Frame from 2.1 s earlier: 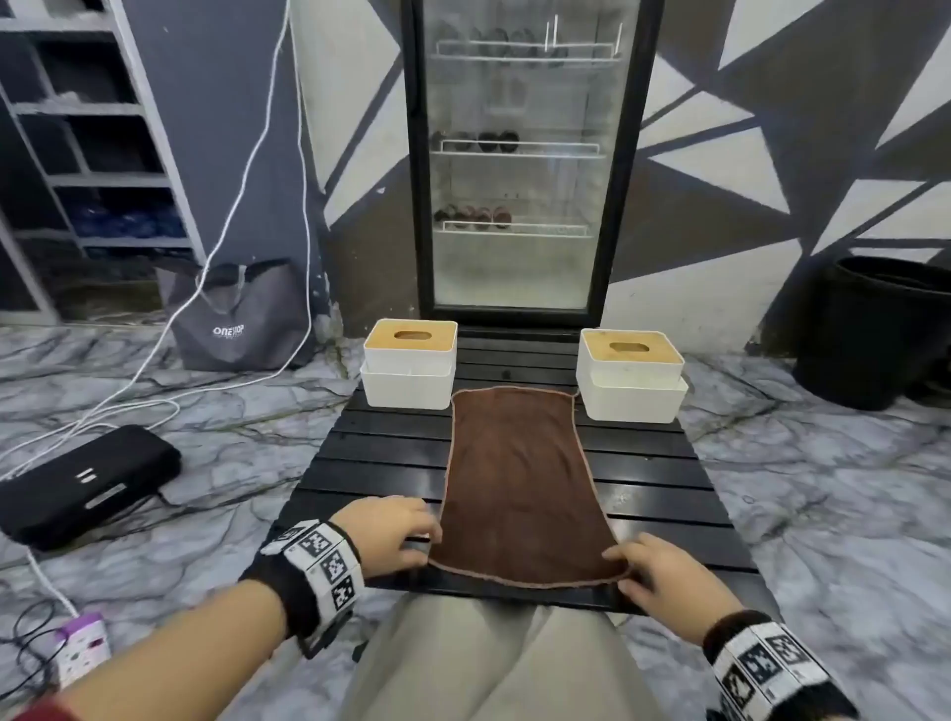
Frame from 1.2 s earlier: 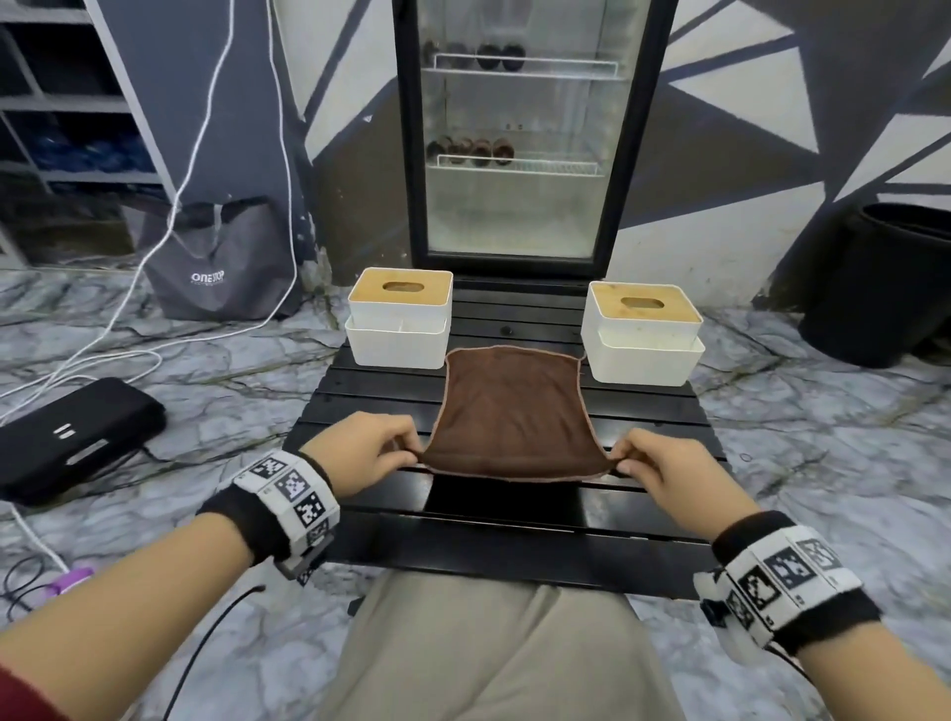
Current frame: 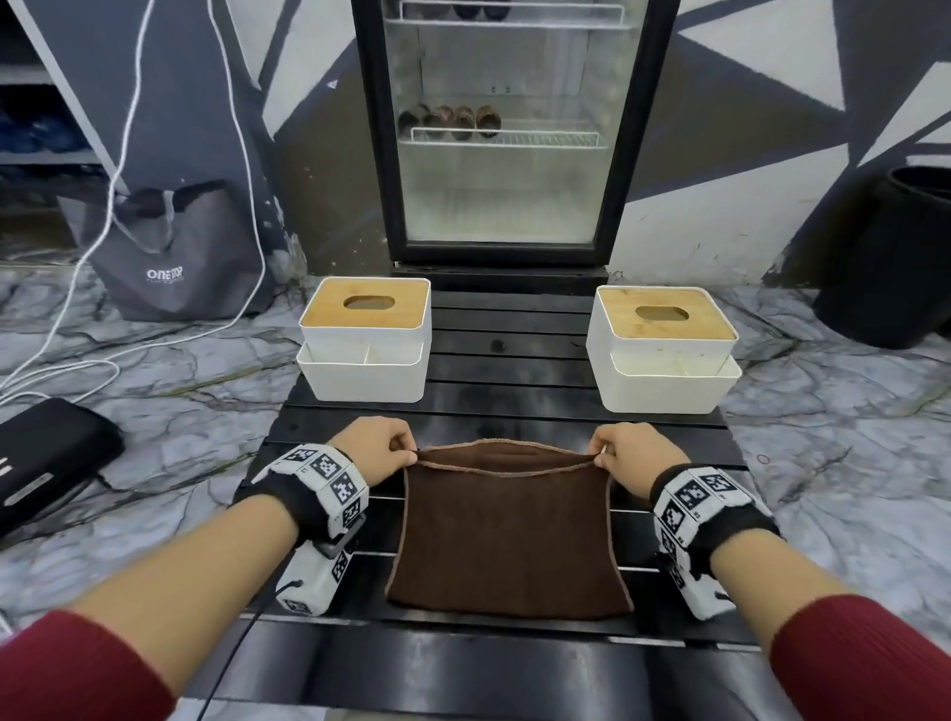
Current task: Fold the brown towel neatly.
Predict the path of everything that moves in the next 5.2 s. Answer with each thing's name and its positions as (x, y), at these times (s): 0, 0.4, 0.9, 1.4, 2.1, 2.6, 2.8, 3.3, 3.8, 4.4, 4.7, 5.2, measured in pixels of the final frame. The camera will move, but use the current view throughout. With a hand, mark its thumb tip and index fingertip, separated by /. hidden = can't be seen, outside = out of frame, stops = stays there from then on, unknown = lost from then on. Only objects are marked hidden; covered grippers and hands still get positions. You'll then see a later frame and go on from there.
brown towel: (508, 531) (507, 531) (508, 532) (508, 535) (509, 540) (507, 524) (508, 524) (508, 524) (551, 529) (564, 530) (545, 524) (543, 523)
left hand: (413, 457)/(412, 457) (418, 460)/(416, 458) (417, 557)/(419, 546) (401, 577)/(411, 570) (395, 512)/(400, 512) (409, 488)/(412, 485) (421, 494)/(417, 481) (421, 502)/(410, 488) (522, 484)/(509, 472) (544, 486)/(533, 478) (460, 490)/(455, 441) (433, 515)/(426, 454)
right hand: (596, 455)/(591, 458) (595, 457)/(591, 458) (586, 577)/(589, 561) (612, 600)/(604, 594) (620, 524)/(620, 528) (605, 495)/(599, 494) (605, 495)/(601, 494) (623, 556)/(631, 490) (621, 557)/(629, 491) (619, 551)/(625, 488) (592, 518)/(602, 486) (583, 515)/(608, 508)

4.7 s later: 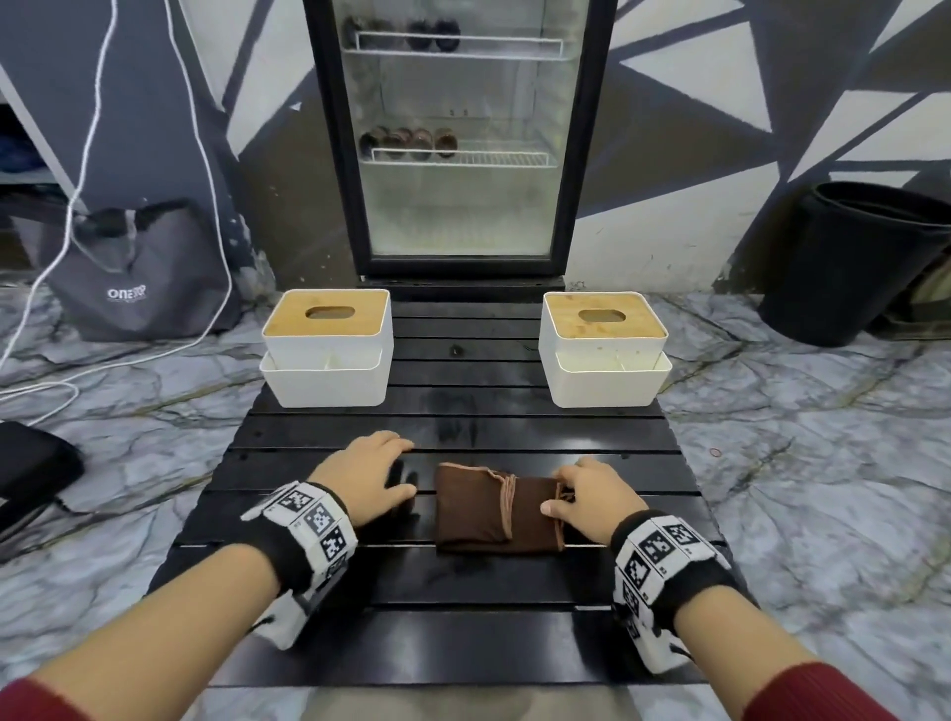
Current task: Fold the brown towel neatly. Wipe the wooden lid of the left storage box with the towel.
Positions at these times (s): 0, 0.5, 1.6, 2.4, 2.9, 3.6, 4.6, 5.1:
brown towel: (498, 511) (498, 510) (458, 510) (459, 512) (441, 521) (596, 481) (651, 497) (651, 497)
left hand: (417, 483)/(412, 439) (392, 508)/(385, 453) (392, 509)/(385, 453) (401, 540)/(382, 457) (403, 551)/(390, 457) (404, 560)/(397, 465) (298, 389)/(279, 324) (298, 377)/(286, 326)
right hand: (539, 503)/(550, 475) (532, 502)/(551, 491) (456, 509)/(447, 484) (454, 538)/(474, 501) (438, 552)/(418, 495) (587, 501)/(588, 454) (359, 389)/(371, 329) (365, 381)/(365, 326)

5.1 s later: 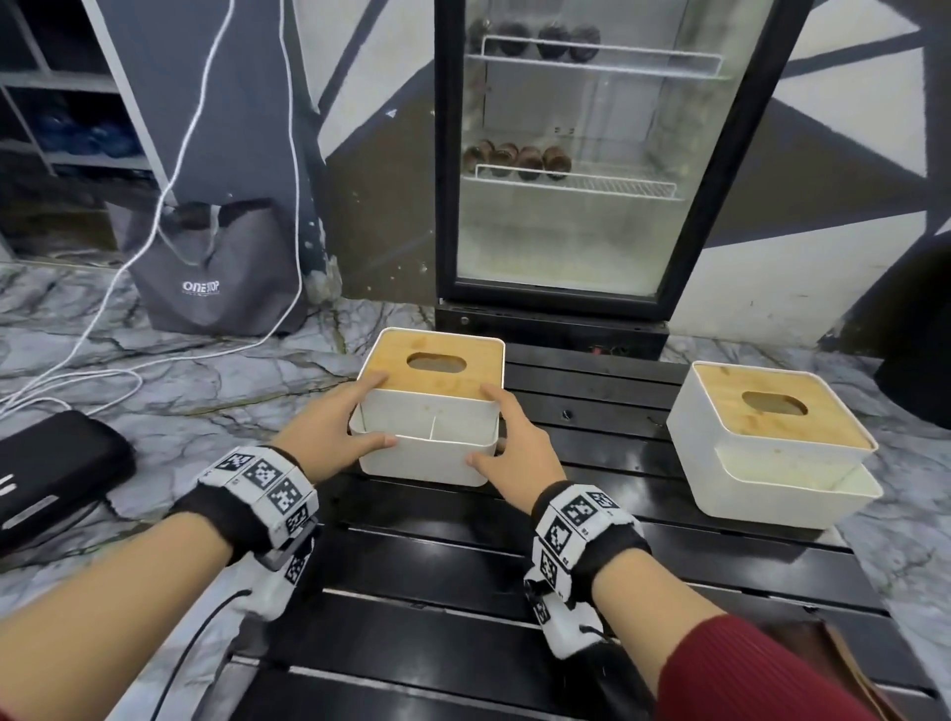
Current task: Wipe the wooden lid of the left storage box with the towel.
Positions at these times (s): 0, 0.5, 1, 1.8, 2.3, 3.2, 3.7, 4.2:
brown towel: (820, 657) (820, 657) (820, 657) (786, 639) (766, 629) (707, 585) (632, 606) (636, 528)
white storage box with wooden lid: (431, 406) (539, 479) (677, 673) (683, 685) (658, 642) (575, 630) (575, 637) (577, 639)
left hand: (391, 438)/(382, 372) (477, 519)/(470, 422) (582, 717)/(577, 587) (609, 678)/(572, 571) (624, 555)/(548, 484) (531, 547)/(486, 481) (543, 536)/(497, 470) (545, 539)/(505, 474)
right hand: (473, 456)/(479, 386) (597, 557)/(605, 461) outside/(752, 650) (816, 717)/(813, 639) (790, 707)/(810, 634) (754, 657)/(725, 584) (660, 673)/(629, 621) (657, 566)/(639, 532)

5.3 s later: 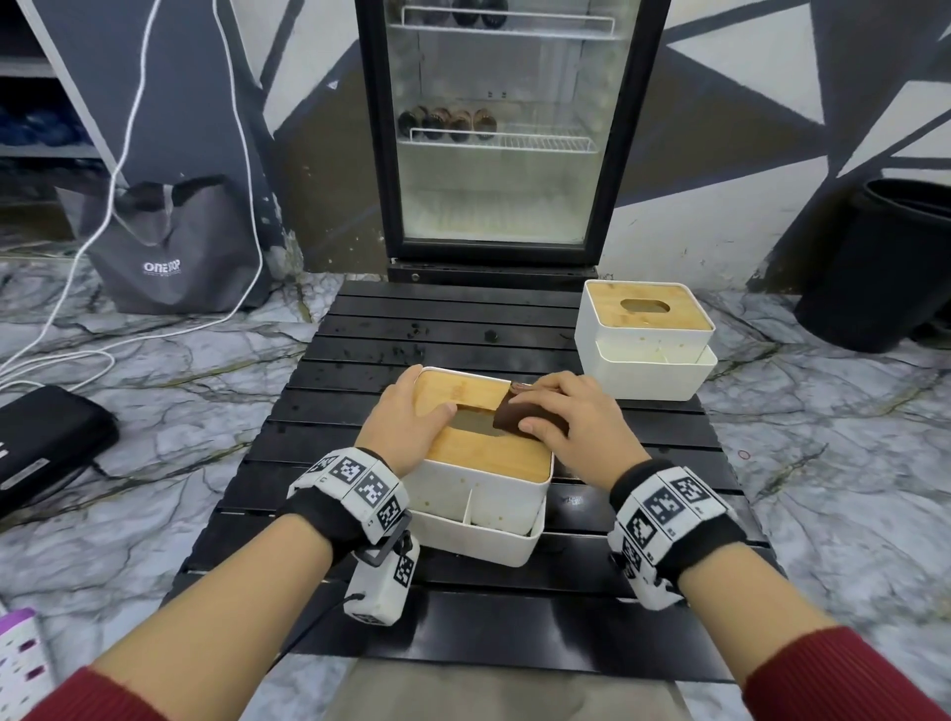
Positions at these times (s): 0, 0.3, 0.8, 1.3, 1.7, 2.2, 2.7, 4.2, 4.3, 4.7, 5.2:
brown towel: (528, 413) (528, 398) (529, 407) (507, 442) (503, 446) (515, 385) (501, 431) (524, 390) (524, 393) (517, 452) (512, 419)
white storage box with wooden lid: (475, 464) (476, 463) (471, 447) (455, 445) (470, 452) (470, 450) (470, 451) (472, 441) (469, 435) (460, 447) (459, 447)
left hand: (449, 400)/(421, 362) (449, 400)/(419, 361) (462, 422)/(417, 386) (461, 405)/(413, 375) (471, 414)/(449, 364) (471, 411)/(456, 371) (471, 413)/(450, 368) (450, 405)/(405, 360) (453, 409)/(395, 363) (444, 401)/(392, 348) (433, 403)/(398, 359)
right hand: (522, 419)/(508, 398) (525, 404)/(509, 386) (522, 407)/(527, 382) (500, 450)/(486, 426) (493, 451)/(481, 427) (509, 386)/(502, 367) (501, 441)/(483, 418) (521, 391)/(526, 365) (518, 392)/(528, 372) (502, 450)/(488, 428) (505, 427)/(493, 406)

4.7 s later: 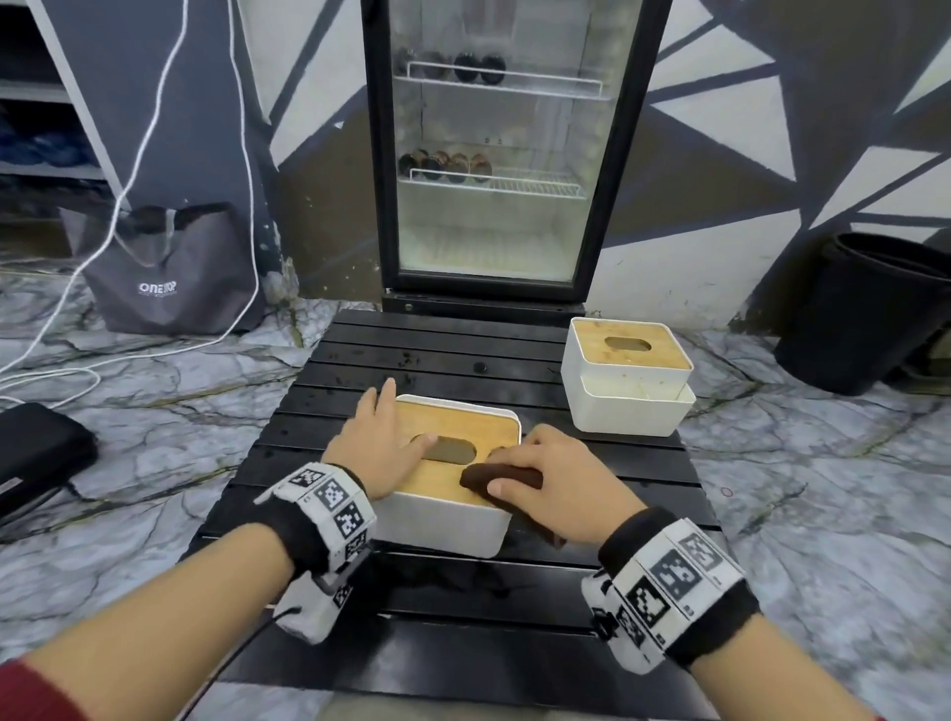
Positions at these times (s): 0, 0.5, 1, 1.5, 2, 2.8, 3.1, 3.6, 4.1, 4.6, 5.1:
brown towel: (501, 482) (498, 450) (501, 426) (489, 486) (497, 435) (495, 440) (460, 485) (437, 490) (475, 421) (459, 445) (454, 461)
left hand: (432, 430)/(384, 377) (422, 431)/(389, 387) (422, 431)/(389, 388) (421, 431)/(388, 388) (421, 430)/(389, 388) (440, 447)/(375, 400) (417, 427)/(362, 382) (425, 429)/(407, 378) stops
right hand: (487, 480)/(473, 457) (490, 457)/(479, 436) (496, 428)/(490, 410) (481, 496)/(464, 467) (491, 442)/(478, 418) (486, 441)/(495, 419) (451, 484)/(439, 456) (430, 495)/(417, 468) (471, 423)/(464, 401) (457, 448)/(443, 425) (448, 467)/(438, 442)

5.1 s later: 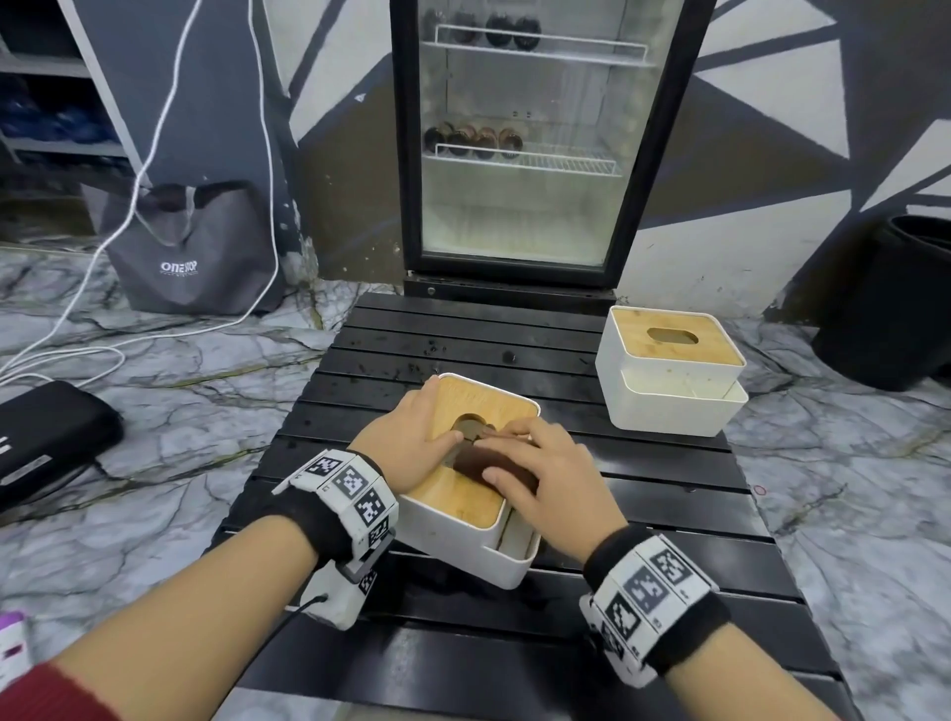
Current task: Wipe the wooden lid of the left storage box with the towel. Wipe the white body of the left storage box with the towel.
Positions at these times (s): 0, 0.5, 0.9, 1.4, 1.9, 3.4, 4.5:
brown towel: (490, 464) (513, 415) (524, 418) (543, 468) (626, 500) (635, 505) (557, 426)
white storage box with wooden lid: (468, 480) (473, 480) (477, 476) (482, 489) (491, 484) (495, 465) (487, 439)
left hand: (458, 429)/(442, 371) (459, 430)/(442, 371) (450, 430)/(405, 381) (459, 425)/(400, 384) (475, 422)/(431, 374) (558, 438)/(545, 374) (472, 408)/(477, 345)
right hand: (484, 470)/(473, 442) (510, 415)/(499, 392) (523, 416)/(530, 388) (539, 464)/(533, 436) (622, 494)/(609, 464) (624, 518)/(610, 491) (556, 441)/(538, 404)

